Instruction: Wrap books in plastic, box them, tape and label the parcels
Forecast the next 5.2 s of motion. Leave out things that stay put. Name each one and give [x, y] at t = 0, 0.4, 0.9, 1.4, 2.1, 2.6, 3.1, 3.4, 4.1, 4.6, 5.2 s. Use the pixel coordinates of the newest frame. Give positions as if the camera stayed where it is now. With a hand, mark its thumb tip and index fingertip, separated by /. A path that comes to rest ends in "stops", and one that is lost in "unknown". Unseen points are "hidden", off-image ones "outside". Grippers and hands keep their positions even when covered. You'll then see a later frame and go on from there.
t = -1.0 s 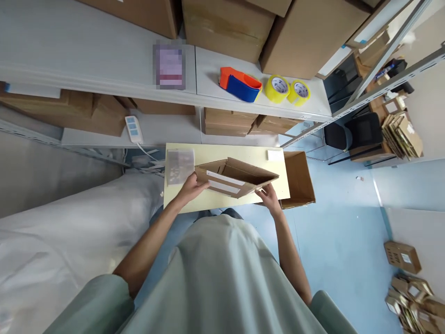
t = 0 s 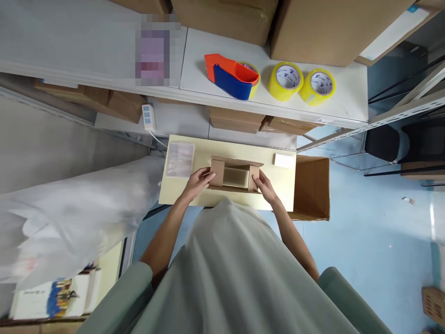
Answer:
orange and blue tape dispenser: [233, 77] [233, 77] [233, 77] [233, 77] [233, 77] [233, 77] [233, 77] [233, 77] [233, 76] [228, 108] [220, 162]
left hand: [216, 173]/[213, 169] [215, 172]/[212, 168] [215, 186]/[206, 156] [215, 176]/[215, 173] [212, 171]/[213, 170] [213, 173]/[215, 172] [215, 175]/[216, 174] [212, 158]/[214, 156] [193, 120]/[200, 117] [168, 127]/[173, 120] [164, 170]/[169, 155]
right hand: [254, 176]/[251, 166] [252, 173]/[251, 167] [249, 186]/[259, 164] [252, 179]/[253, 179] [252, 177]/[253, 177] [256, 175]/[256, 175] [254, 175]/[256, 176] [255, 155]/[257, 155] [225, 88]/[240, 75] [215, 120]/[235, 109] [213, 175]/[220, 162]

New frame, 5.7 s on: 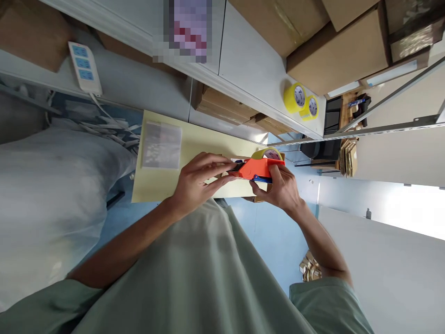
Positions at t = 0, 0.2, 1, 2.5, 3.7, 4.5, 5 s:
small cardboard box with white labels: [224, 173] [224, 173] [224, 173] [229, 165] [228, 166] [234, 168] [240, 162]
orange and blue tape dispenser: [258, 168] [256, 169] [257, 184] [241, 175] [242, 176] [255, 171] [253, 169]
left hand: [235, 175]/[238, 165] [237, 178]/[236, 166] [215, 168]/[211, 171] [217, 167]/[217, 166] [226, 173]/[230, 166] [226, 178]/[230, 168] [236, 173]/[236, 155]
right hand: [251, 181]/[259, 167] [250, 183]/[257, 168] [250, 189]/[267, 190] [235, 177]/[252, 176] [236, 179]/[253, 177] [248, 174]/[258, 171] [250, 172]/[253, 168]

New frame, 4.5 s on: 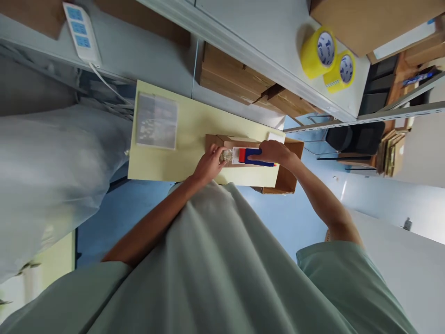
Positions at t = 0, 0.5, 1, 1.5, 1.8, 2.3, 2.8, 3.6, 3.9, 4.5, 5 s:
small cardboard box with white labels: [233, 151] [243, 146] [232, 160] [231, 161] [232, 160] [232, 160] [230, 160] [241, 162] [241, 162] [241, 162] [235, 157]
orange and blue tape dispenser: [256, 157] [256, 155] [244, 160] [265, 159] [281, 158] [269, 161] [259, 163] [296, 68] [279, 7] [277, 23] [277, 23]
left hand: [223, 163]/[228, 152] [236, 158]/[238, 137] [218, 171]/[222, 144] [217, 169]/[217, 145] [218, 168]/[217, 145] [216, 167]/[216, 145] [214, 166]/[216, 144] [280, 113]/[303, 81] [276, 97]/[300, 58] [209, 149]/[206, 138] [223, 158]/[209, 162]
right hand: [246, 159]/[261, 157] [252, 158]/[257, 154] [241, 161]/[243, 157] [259, 163]/[266, 161] [274, 161]/[284, 161] unknown

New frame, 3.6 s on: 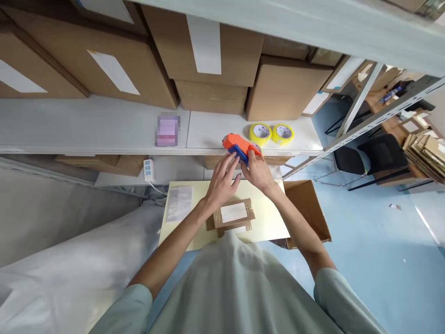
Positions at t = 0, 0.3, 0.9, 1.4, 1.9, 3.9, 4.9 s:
small cardboard box with white labels: [233, 215] [233, 215] [233, 215] [234, 212] [234, 212] [232, 203] [230, 203]
orange and blue tape dispenser: [241, 148] [222, 130] stops
left hand: [238, 174]/[241, 154] [229, 168]/[231, 148] [212, 211]/[209, 204] [228, 216]/[219, 222] [217, 212]/[213, 225] [213, 207]/[205, 203] [227, 226]/[233, 225]
right hand: [245, 162]/[245, 152] [227, 140]/[227, 134] [242, 182]/[242, 174] [243, 208]/[251, 208] [250, 203]/[253, 208] [257, 203]/[254, 207] [239, 201]/[242, 183]

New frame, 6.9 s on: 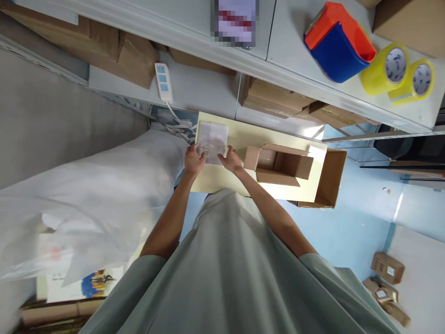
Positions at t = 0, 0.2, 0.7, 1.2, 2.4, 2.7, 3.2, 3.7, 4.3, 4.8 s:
plastic-wrapped book: [212, 142] [213, 142] [219, 142] [304, 157] [283, 167] [286, 167] [301, 165] [301, 165] [301, 165] hidden
left hand: [203, 153]/[200, 146] [203, 152]/[201, 146] [209, 147]/[208, 145] [285, 153]/[282, 133] [262, 161]/[266, 159] [265, 163]/[267, 158] [249, 162]/[239, 148] [261, 168]/[256, 152] [260, 158]/[258, 137] [264, 160]/[264, 156]
right hand: [216, 154]/[224, 147] [221, 151]/[223, 149] [225, 155]/[224, 151] [306, 163]/[299, 155] [282, 162]/[273, 160] [284, 163]/[276, 158] [308, 167]/[309, 159] [295, 173]/[298, 160] [294, 164]/[297, 154] [296, 169]/[293, 160]

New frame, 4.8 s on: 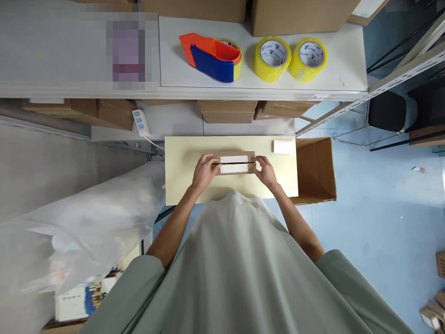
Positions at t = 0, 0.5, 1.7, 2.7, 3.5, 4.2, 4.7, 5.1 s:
orange and blue tape dispenser: [211, 58] [211, 58] [211, 58] [202, 131] [198, 170] [205, 181] [214, 179] [203, 179]
left hand: [218, 165]/[219, 161] [213, 168]/[214, 165] [199, 127]/[204, 126] [152, 163]/[157, 154] [149, 187]/[156, 181] [157, 194]/[168, 188] [174, 186]/[179, 182] [161, 191]/[159, 183]
right hand: [253, 166]/[251, 158] [253, 167]/[251, 163] [226, 97]/[227, 83] [202, 145]/[209, 128] [192, 187]/[202, 168] [198, 198]/[211, 178] [208, 191]/[219, 176] [198, 195]/[208, 176]

